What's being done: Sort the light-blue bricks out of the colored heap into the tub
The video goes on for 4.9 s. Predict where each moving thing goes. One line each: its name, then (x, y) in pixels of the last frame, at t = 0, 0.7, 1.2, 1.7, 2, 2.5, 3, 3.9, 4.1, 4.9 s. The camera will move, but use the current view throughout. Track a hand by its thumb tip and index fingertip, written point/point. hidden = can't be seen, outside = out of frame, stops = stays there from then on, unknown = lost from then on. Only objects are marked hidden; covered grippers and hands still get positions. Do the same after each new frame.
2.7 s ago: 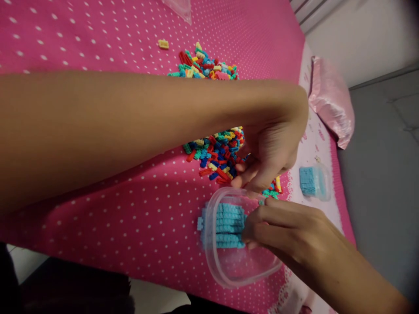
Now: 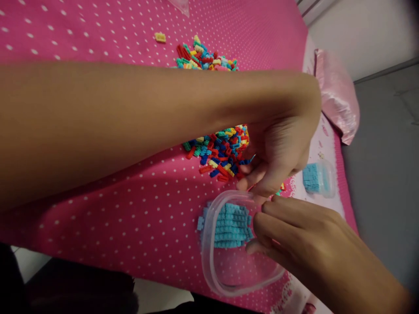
clear plastic tub with light-blue bricks: (242, 242) (245, 236) (244, 233) (247, 235) (247, 234) (245, 236) (240, 238) (242, 237) (244, 237) (246, 238)
small light-blue brick: (249, 232) (254, 227) (260, 227) (259, 228) (258, 227) hidden hidden hidden hidden hidden
small light-blue brick: hidden hidden (314, 215) (318, 225) (282, 235) (222, 245) hidden hidden hidden (222, 250)
left hand: (251, 197)/(241, 193) (254, 202)/(240, 190) (264, 195)/(253, 182) (259, 207)/(239, 187) (250, 201)/(241, 188) (246, 206)/(240, 185) (250, 196)/(238, 185) stops
right hand: (249, 231)/(274, 248) (307, 237)/(345, 242) (306, 212)/(312, 215) (318, 222)/(310, 225) (281, 233)/(278, 220) (236, 242)/(231, 253) (226, 233)/(230, 262) (249, 242)/(235, 256) (268, 250)/(248, 254) (251, 237)/(235, 241)

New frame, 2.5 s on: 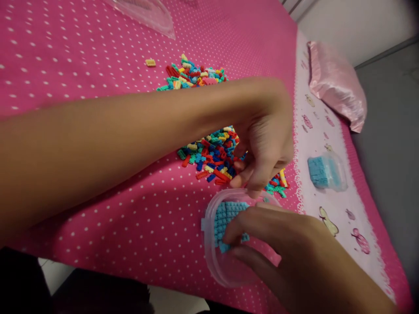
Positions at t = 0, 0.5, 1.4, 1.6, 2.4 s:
left hand: (239, 207)/(236, 186) (246, 196)/(235, 187) (245, 193)/(235, 188) (248, 195)/(235, 188) (244, 195)/(234, 188)
right hand: (239, 243)/(232, 254) (227, 235)/(232, 263) (250, 243)/(237, 257) (270, 250)/(249, 254) (252, 238)/(234, 241)

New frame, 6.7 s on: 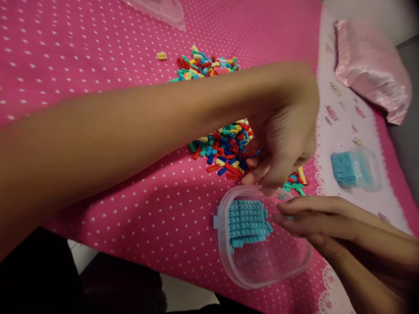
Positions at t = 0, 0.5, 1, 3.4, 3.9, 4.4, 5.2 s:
clear plastic tub with light-blue bricks: (263, 235) (257, 235) (257, 236) hidden hidden (258, 242) (253, 230)
small light-blue brick: (268, 229) hidden hidden hidden hidden (265, 231) (255, 223)
small light-blue brick: (232, 249) (230, 248) (231, 248) hidden hidden (222, 250) (215, 241)
small light-blue brick: (289, 217) hidden hidden hidden hidden (226, 250) (221, 242)
right hand: (300, 233)/(286, 230) (282, 245)/(262, 245) (268, 245)/(252, 247) (242, 236)/(255, 249) (251, 230)/(251, 245) (368, 225)/(361, 222) (276, 185)/(288, 159)

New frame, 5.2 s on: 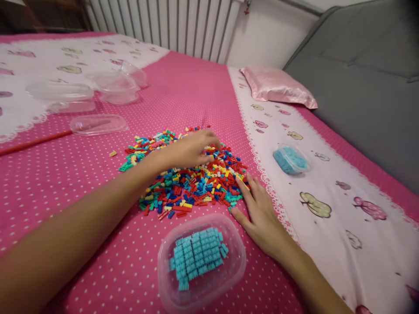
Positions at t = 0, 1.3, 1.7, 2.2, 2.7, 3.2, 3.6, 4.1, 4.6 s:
small light-blue brick: hidden hidden hidden hidden hidden hidden (199, 185) (208, 181) (214, 182)
left hand: (213, 157)/(218, 150) (193, 182)/(199, 186) (197, 175)/(198, 182) (196, 173)/(199, 179) (197, 181)/(196, 184) (193, 186)/(197, 193) (194, 186)/(202, 188) (206, 186)/(209, 182) (207, 184)/(213, 182)
right hand: (232, 206)/(237, 180) (235, 204)/(236, 182) (236, 204)/(236, 182) (236, 204)/(236, 182) (236, 204)/(236, 182) (236, 203)/(235, 182) (236, 204)/(236, 182) (243, 196)/(239, 177) (233, 181)/(234, 169)

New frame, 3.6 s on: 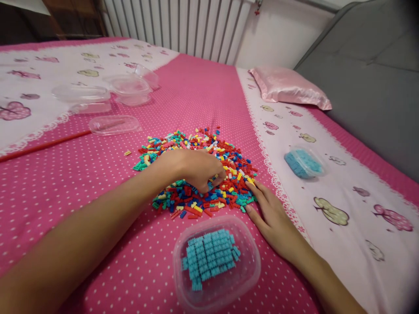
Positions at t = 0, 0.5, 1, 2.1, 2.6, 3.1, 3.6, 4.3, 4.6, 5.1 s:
small light-blue brick: (210, 185) (221, 182) (227, 182) (254, 190) hidden hidden hidden hidden hidden hidden
left hand: (205, 186)/(213, 189) (219, 187)/(222, 183) (220, 185)/(226, 183) (199, 185)/(200, 190) (247, 197)/(244, 196) (249, 190)/(239, 188) (206, 162)/(212, 165) (204, 187)/(204, 193) (204, 186)/(202, 196) (195, 192)/(195, 198)
right hand: (247, 206)/(246, 184) (255, 198)/(251, 178) (247, 182)/(247, 170) (253, 187)/(250, 184) (253, 186)/(256, 195) (241, 192)/(246, 188) (253, 189)/(244, 189) (249, 192)/(240, 190) (256, 191)/(246, 192) (259, 192)/(247, 193)

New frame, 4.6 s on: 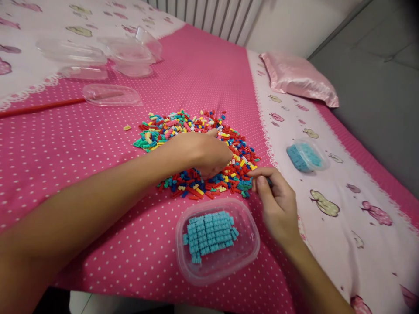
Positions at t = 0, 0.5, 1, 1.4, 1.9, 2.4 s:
small light-blue brick: hidden hidden hidden hidden (244, 195) (229, 255)
left hand: (205, 169)/(204, 178) (196, 173)/(196, 180) (226, 180)/(223, 185) (233, 184)/(226, 186) (236, 189)/(228, 190) (230, 215)/(212, 201)
right hand: (259, 176)/(249, 177) (263, 177)/(250, 177) (252, 178)/(243, 176) (243, 184)/(242, 183) (243, 189)/(240, 190) (243, 250)/(232, 255)

